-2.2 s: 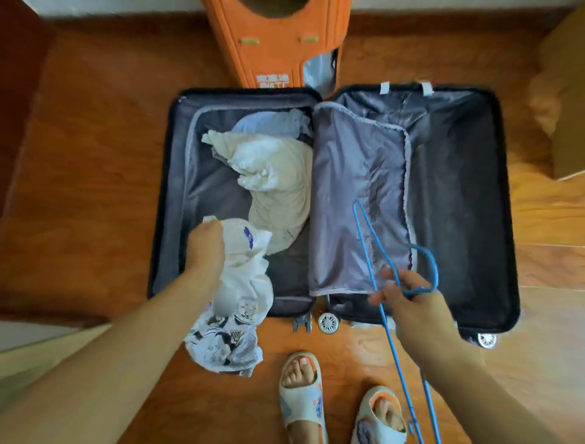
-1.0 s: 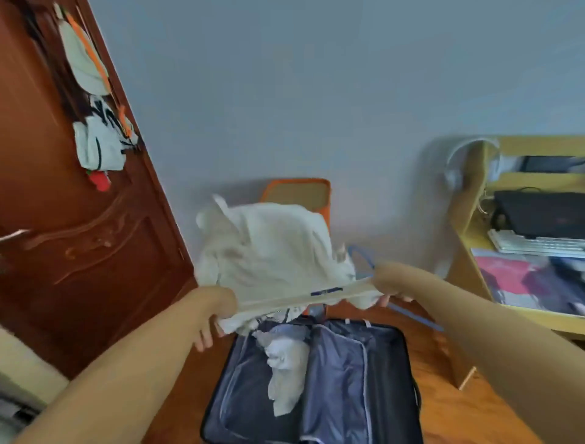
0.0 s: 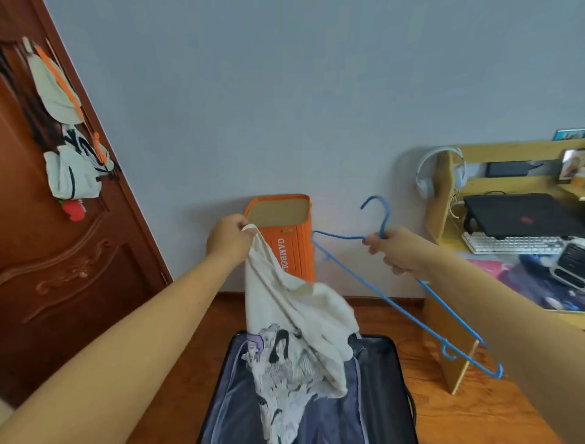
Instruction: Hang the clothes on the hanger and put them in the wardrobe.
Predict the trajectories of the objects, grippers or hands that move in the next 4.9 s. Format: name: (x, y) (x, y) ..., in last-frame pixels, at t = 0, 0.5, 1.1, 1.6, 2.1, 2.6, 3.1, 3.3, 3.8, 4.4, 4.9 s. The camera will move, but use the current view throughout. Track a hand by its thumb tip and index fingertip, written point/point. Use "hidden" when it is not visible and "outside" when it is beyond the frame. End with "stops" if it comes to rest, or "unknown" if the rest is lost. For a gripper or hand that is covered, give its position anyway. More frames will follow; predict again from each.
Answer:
white T-shirt with cartoon people print: (292, 334) (257, 319) (279, 329) (267, 290) (242, 320) (260, 294) (249, 273) (235, 252) (171, 127) (100, 161) (48, 163)
blue wire hanger: (393, 270) (363, 261) (311, 261) (325, 187) (240, 225) (228, 140) (211, 110) (200, 89) outside outside outside
left hand: (250, 229)/(251, 232) (242, 227)/(249, 227) (276, 217)/(280, 222) (288, 164)/(271, 181) (201, 218)/(195, 221) (178, 160)/(175, 170) (166, 128)/(157, 151) (156, 104)/(145, 120) outside outside outside
right hand: (365, 240)/(365, 249) (352, 228)/(351, 243) (308, 235)/(321, 254) (318, 254)/(322, 245) (368, 223)/(353, 219) (301, 152)/(307, 164) (287, 123)/(290, 114) (289, 249)/(294, 220) (240, 160)/(258, 136) (214, 136)/(210, 115) (193, 222)/(200, 233)

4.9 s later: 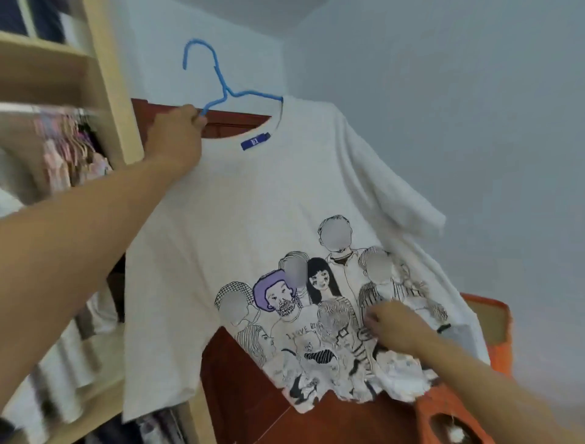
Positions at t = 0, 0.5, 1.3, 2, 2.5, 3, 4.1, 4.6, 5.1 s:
white T-shirt with cartoon people print: (288, 256) (165, 319) outside outside outside outside outside hidden hidden
blue wire hanger: (227, 94) (157, 177) outside outside outside outside outside hidden hidden
pale pink wire hanger: hidden hidden hidden hidden hidden hidden (18, 150) (191, 401) outside
left hand: (200, 118)/(195, 131) (100, 189)/(95, 202) outside outside outside outside outside (147, 394)/(159, 396) outside
right hand: (373, 323)/(379, 337) (220, 211)/(209, 219) outside outside outside (47, 152)/(49, 148) (57, 155)/(63, 166) outside outside

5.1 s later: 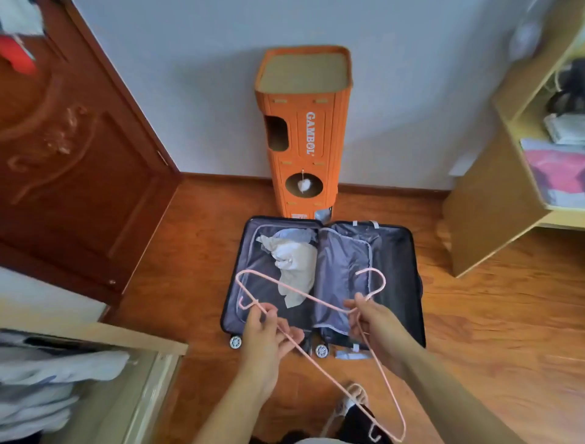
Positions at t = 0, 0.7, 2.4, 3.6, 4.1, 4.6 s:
white T-shirt with small blue logo: (294, 265) (294, 265) (240, 212) (268, 277) (260, 297) (293, 271)
pale pink wire hanger: (334, 330) (334, 297) (251, 107) (343, 274) (292, 247) (346, 180)
left hand: (274, 312)/(278, 312) (288, 293)/(286, 288) (106, 51)/(127, 29) unknown
right hand: (352, 297)/(341, 311) (343, 289)/(338, 288) (213, 128)/(194, 96) (287, 251)/(277, 211) (264, 299)/(254, 257) (274, 153)/(295, 172)

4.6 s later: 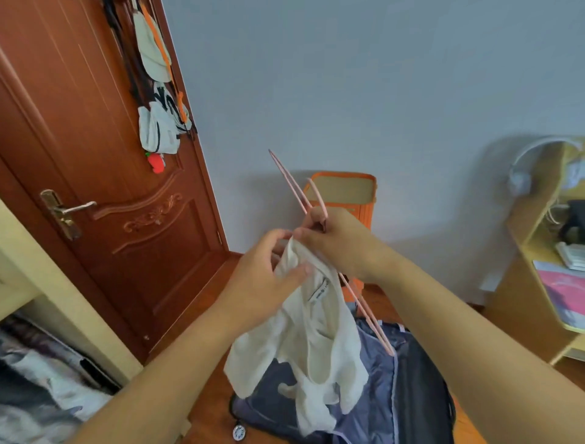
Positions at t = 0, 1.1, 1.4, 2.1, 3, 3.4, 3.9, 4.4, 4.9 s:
white T-shirt with small blue logo: (306, 334) (290, 330) (301, 298) (245, 306) (231, 318) (264, 306) (297, 306) (254, 287) outside
pale pink wire hanger: (329, 247) (382, 299) (369, 257) (271, 166) (193, 178) (208, 175) (266, 175) (233, 116) outside
left hand: (309, 260)/(301, 240) (303, 242)/(302, 255) (332, 216)/(324, 226) (234, 144)/(215, 168) (154, 179)/(151, 198) (179, 185)/(171, 202) (231, 193)/(217, 210) (82, 189)/(85, 165) outside
right hand: (296, 230)/(305, 240) (368, 272)/(378, 297) (359, 219)/(365, 243) (394, 303)/(381, 293) (352, 277)/(326, 271) (400, 242)/(371, 244) (342, 220)/(355, 231) (306, 156)/(332, 175) outside

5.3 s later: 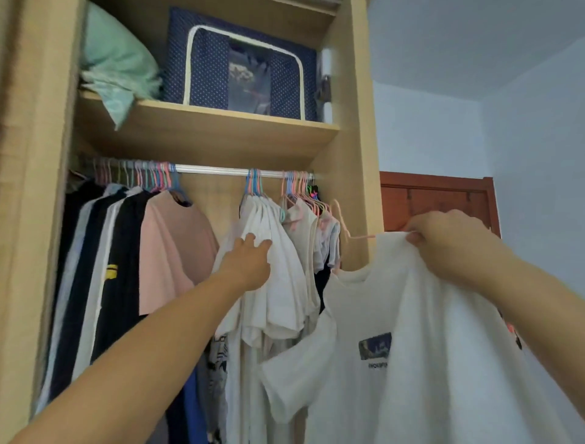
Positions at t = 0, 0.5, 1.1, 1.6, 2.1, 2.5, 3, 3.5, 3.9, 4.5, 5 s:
white T-shirt with cartoon people print: (217, 352) (217, 352) hidden hidden hidden hidden hidden hidden (235, 280) hidden hidden
blue wire hanger: (248, 189) (248, 189) (222, 187) (226, 187) (226, 187) (226, 187) (224, 187) (229, 186) (256, 188) stops
white T-shirt with small blue logo: (411, 357) (331, 291) (295, 261) (303, 270) (382, 296) (328, 265) (267, 244) (268, 261) (302, 263) (279, 273) (281, 272)
pale pink wire hanger: (347, 238) (287, 230) (270, 190) (278, 205) (319, 256) (285, 200) (259, 182) (243, 194) (261, 193) stops
pink wire hanger: hidden hidden hidden hidden hidden hidden hidden hidden hidden (282, 210) (271, 203)
bunch of white shirts on hangers: (265, 298) (259, 285) (213, 276) (223, 283) (258, 286) (218, 286) (217, 263) (235, 265) (267, 265) (253, 268) (252, 268)
left hand: (266, 262)/(268, 240) (282, 217)/(275, 205) (199, 210)/(204, 205) (235, 209)/(236, 207) (290, 222)/(288, 222) (243, 267)/(228, 263) (226, 224)/(205, 199) (242, 210)/(237, 211) (272, 206)/(273, 210) (264, 211)/(265, 204) (262, 209)/(255, 204)
right hand: (414, 233)/(413, 249) (335, 206)/(332, 212) (312, 175)/(297, 174) (325, 196)/(314, 196) (374, 226)/(364, 236) (336, 173)/(322, 182) (285, 187)/(282, 184) (267, 191)/(271, 190) (291, 207)/(293, 201) (294, 220)/(292, 202) (288, 202)/(284, 204)

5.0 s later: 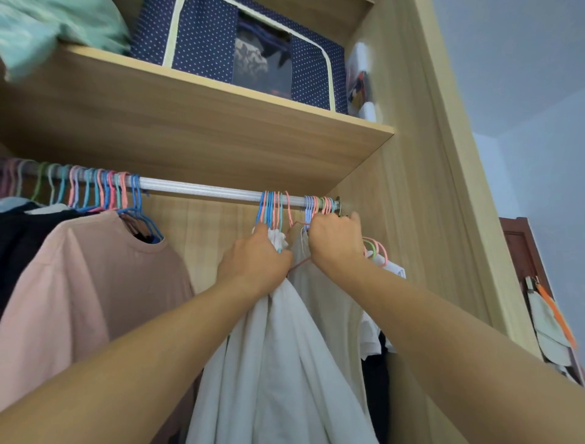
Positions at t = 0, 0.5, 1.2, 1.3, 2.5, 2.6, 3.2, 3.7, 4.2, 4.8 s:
white T-shirt with cartoon people print: hidden hidden (242, 299) (258, 288) hidden hidden hidden hidden hidden hidden
blue wire hanger: (260, 214) (259, 214) (269, 224) (291, 223) hidden hidden hidden hidden hidden hidden
white T-shirt with small blue logo: (324, 371) (317, 372) (355, 384) (376, 380) hidden hidden hidden hidden hidden hidden
pale pink wire hanger: (277, 216) (273, 216) (288, 220) (314, 221) hidden hidden hidden hidden hidden hidden
pink wire hanger: (297, 236) (304, 228) (427, 173) (424, 166) hidden hidden hidden hidden hidden hidden
bunch of white shirts on hangers: (265, 362) (253, 362) (298, 380) (321, 375) hidden hidden hidden hidden hidden hidden
left hand: (285, 247)/(271, 238) (263, 241)/(271, 230) (324, 260)/(312, 255) (342, 259)/(330, 252) unknown
right hand: (327, 235)/(321, 239) (341, 222)/(338, 217) (533, 229)/(511, 219) (539, 215)/(517, 205) unknown

